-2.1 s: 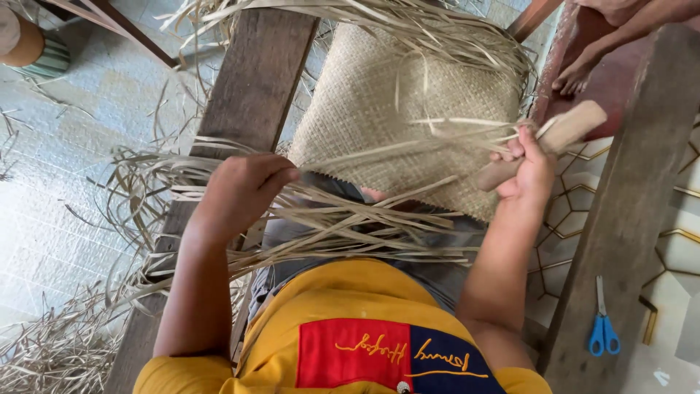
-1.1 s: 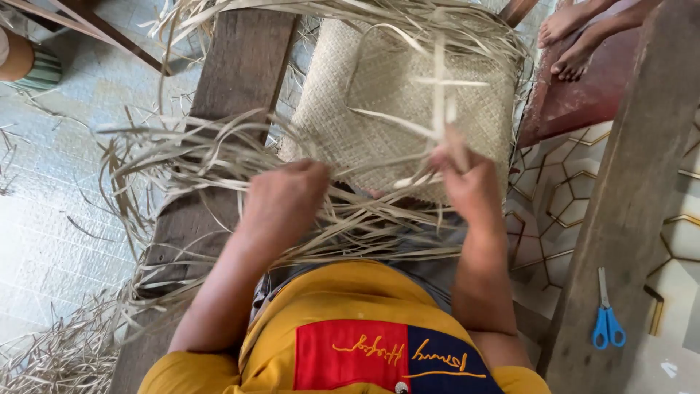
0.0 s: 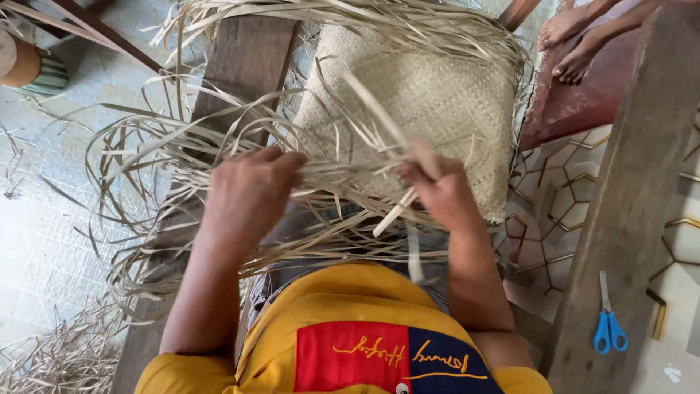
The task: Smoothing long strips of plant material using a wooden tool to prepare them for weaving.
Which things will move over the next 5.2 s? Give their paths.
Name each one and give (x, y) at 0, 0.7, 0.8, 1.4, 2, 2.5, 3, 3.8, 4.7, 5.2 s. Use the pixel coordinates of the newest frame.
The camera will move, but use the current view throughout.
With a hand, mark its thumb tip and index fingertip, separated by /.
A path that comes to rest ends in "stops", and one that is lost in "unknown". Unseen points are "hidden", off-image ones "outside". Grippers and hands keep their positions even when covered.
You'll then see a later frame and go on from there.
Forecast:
flat wooden smoothing tool: (427, 162) (561, 131) (567, 138) (534, 139) (501, 145) (494, 160) (546, 191) (548, 204) (542, 150) (542, 205)
few long dried leaf strips: (355, 167) (383, 139) (375, 134) (431, 161) (439, 182) (447, 175) (442, 164) (412, 133) (409, 166) (388, 130)
loose bundle of dried leaf strips: (224, 159) (245, 172) (243, 171) (246, 179) (276, 200) stops
left hand: (299, 178)/(299, 172) (236, 171)/(242, 166) (211, 159)/(215, 156) (341, 187)/(347, 176) (421, 195)/(416, 171) (434, 188)/(436, 171) (350, 168)/(363, 163) (345, 143)/(340, 147) (369, 174)/(366, 180) (367, 134)/(369, 144)
right hand: (385, 171)/(392, 158) (533, 117)/(534, 125) (553, 121)/(546, 135) (517, 124)/(526, 109) (469, 150)/(472, 128) (473, 151)/(479, 131) (552, 167)/(550, 172) (533, 210)/(550, 208) (529, 159)/(538, 148) (523, 217)/(521, 213)

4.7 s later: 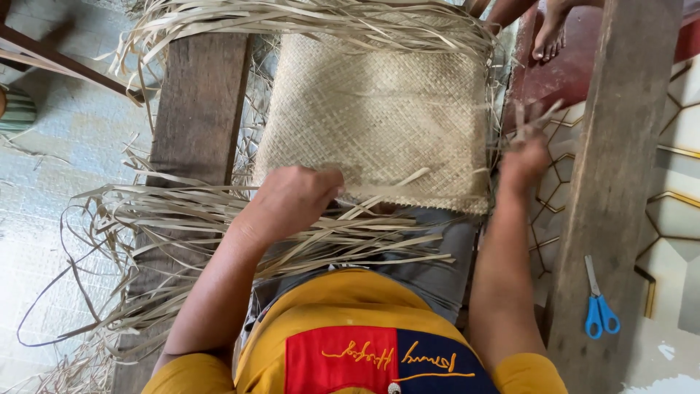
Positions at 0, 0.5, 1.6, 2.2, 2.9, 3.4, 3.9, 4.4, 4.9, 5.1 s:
flat wooden smoothing tool: (521, 137) (527, 192) (459, 172) (464, 153) (451, 157) (422, 219) (500, 171) (472, 140) (408, 139) (436, 123)
few long dried leaf strips: (377, 175) (353, 141) (399, 153) (410, 165) (416, 164) (382, 123) (404, 139) (402, 154) (385, 180) (397, 165)
left hand: (337, 188)/(336, 194) (331, 147)/(335, 156) (377, 164)/(388, 173) (387, 178)/(396, 182) (395, 182)/(396, 177) (374, 148)/(373, 150) (394, 166)/(391, 167) (379, 174)/(384, 173) (372, 188)/(379, 194) (366, 198)/(372, 204)
right hand: (508, 148)/(517, 136) (509, 206)/(507, 201) (419, 173)/(412, 178) (432, 157)/(432, 160) (418, 169)/(420, 182) (394, 221)/(398, 224) (466, 165)/(451, 169) (433, 139)/(429, 140) (386, 153)/(408, 160) (412, 129)/(429, 140)

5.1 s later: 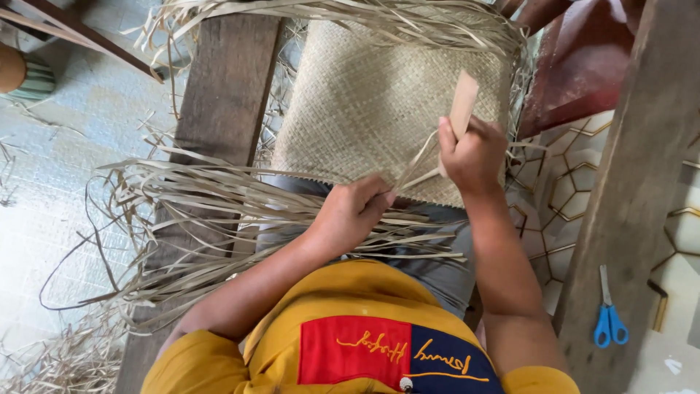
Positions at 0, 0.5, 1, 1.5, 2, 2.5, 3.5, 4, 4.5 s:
flat wooden smoothing tool: (458, 120) (569, 117) (402, 144) (411, 123) (465, 100) (561, 95) (408, 143) (442, 105) (543, 85)
few long dried leaf strips: (418, 160) (437, 172) (377, 165) (384, 167) (399, 160) (402, 163) (374, 162) (390, 162) (427, 162)
left hand: (386, 190)/(391, 197) (333, 218)/(318, 236) (369, 174)/(365, 177) (367, 180)/(363, 184) (345, 202)/(338, 207) (275, 216)/(270, 232) (367, 171)/(373, 175) (355, 196)/(363, 204) (331, 222)/(325, 222)
right hand: (434, 125)/(450, 138) (563, 108)/(560, 132) (382, 157)/(392, 159) (392, 135)/(407, 151) (448, 96)/(460, 113) (555, 86)/(545, 115) (375, 138)/(384, 144) (425, 102)/(432, 117) (530, 79)/(539, 102)

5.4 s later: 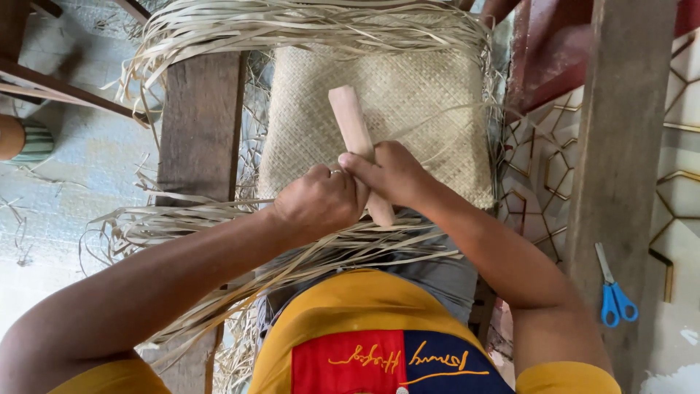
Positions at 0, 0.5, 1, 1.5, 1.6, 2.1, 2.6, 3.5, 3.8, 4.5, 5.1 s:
flat wooden smoothing tool: (361, 153) (416, 120) (522, 81) (381, 177) (375, 164) (457, 106) (437, 109) (479, 90) (531, 64) (342, 186) (474, 113)
few long dried leaf strips: (355, 173) (367, 164) (354, 139) (343, 174) (346, 176) (377, 159) (360, 164) (374, 178) (356, 167) (335, 213) (364, 190)
left hand: (338, 186)/(350, 173) (302, 209)/(311, 194) (229, 166)/(239, 188) (339, 175)/(350, 184) (342, 177)/(351, 186) (319, 213)/(321, 223) (326, 204)/(325, 203) (275, 248)/(274, 248) (267, 203)/(270, 201) (320, 232)/(327, 222) (244, 252)/(247, 264)
right hand: (340, 163)/(364, 184) (399, 127)/(409, 149) (508, 74)/(519, 103) (348, 169)/(355, 180) (347, 161)/(357, 161) (439, 102)/(448, 122) (432, 115)/(438, 125) (468, 99)/(479, 117) (515, 45)/(498, 59) (320, 196)/(351, 217) (463, 111)/(475, 144)

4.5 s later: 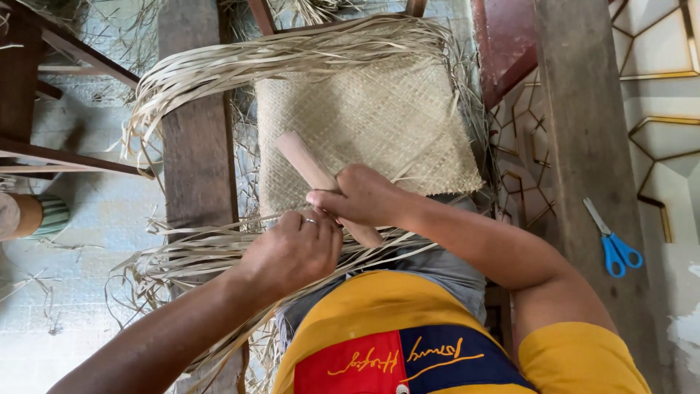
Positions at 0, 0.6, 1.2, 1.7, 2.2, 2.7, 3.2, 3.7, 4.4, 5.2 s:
flat wooden smoothing tool: (328, 189) (440, 104) (365, 202) (351, 182) (367, 271) (352, 255) (377, 138) (366, 192) (418, 90) (342, 156)
few long dried leaf strips: (326, 213) (349, 189) (350, 217) (341, 232) (321, 198) (332, 242) (350, 202) (331, 213) (336, 181) (325, 193)
left hand: (314, 232)/(320, 223) (245, 255)/(248, 264) (340, 229)/(336, 227) (332, 258)/(337, 272) (310, 226)/(327, 201) (327, 239)/(335, 241) (330, 247)/(338, 258) (312, 204)/(349, 222) (217, 295)/(239, 315) (323, 200)/(324, 197)
right hand: (309, 201)/(342, 217) (429, 103)/(448, 131) (349, 207)/(357, 206) (344, 181)/(327, 156) (336, 253)/(323, 234) (324, 240)/(334, 241) (362, 136)/(377, 143) (341, 170)/(354, 182) (409, 85)/(408, 96) (334, 173)/(351, 189)

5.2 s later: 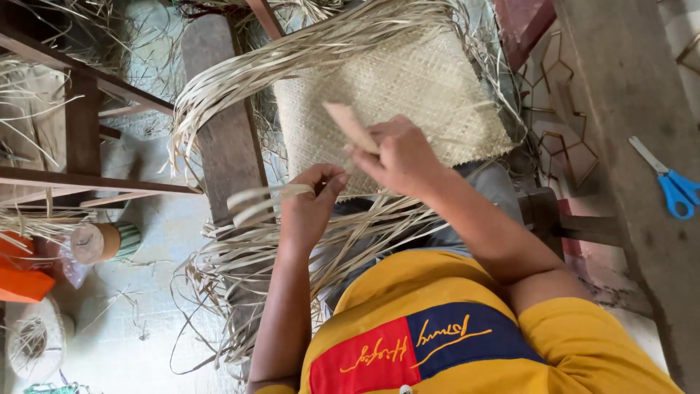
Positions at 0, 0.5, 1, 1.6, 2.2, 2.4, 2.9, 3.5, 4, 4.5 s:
flat wooden smoothing tool: (355, 131) (450, 60) (409, 110) (351, 133) (434, 68) (486, 22) (331, 165) (435, 72) (397, 106) (341, 187)
few long dried leaf strips: (346, 170) (380, 129) (367, 149) (361, 181) (366, 211) (366, 146) (337, 195) (371, 174) (361, 193) (349, 213)
left hand: (345, 177)/(346, 175) (338, 176)/(341, 194) (345, 172)/(350, 186) (359, 198)/(362, 213) (309, 305)/(313, 312) (291, 229)/(296, 246) (338, 195)/(344, 204) (305, 246)/(305, 259) (340, 211)/(343, 213) (337, 215)/(343, 219)
right hand: (350, 148)/(370, 162) (432, 64)/(447, 85) (386, 121)/(387, 135) (349, 144)/(367, 152) (435, 85)/(444, 90) (471, 12)/outside (329, 179)/(341, 181) (428, 87)/(442, 100) (378, 136)/(372, 140) (335, 204)/(360, 202)

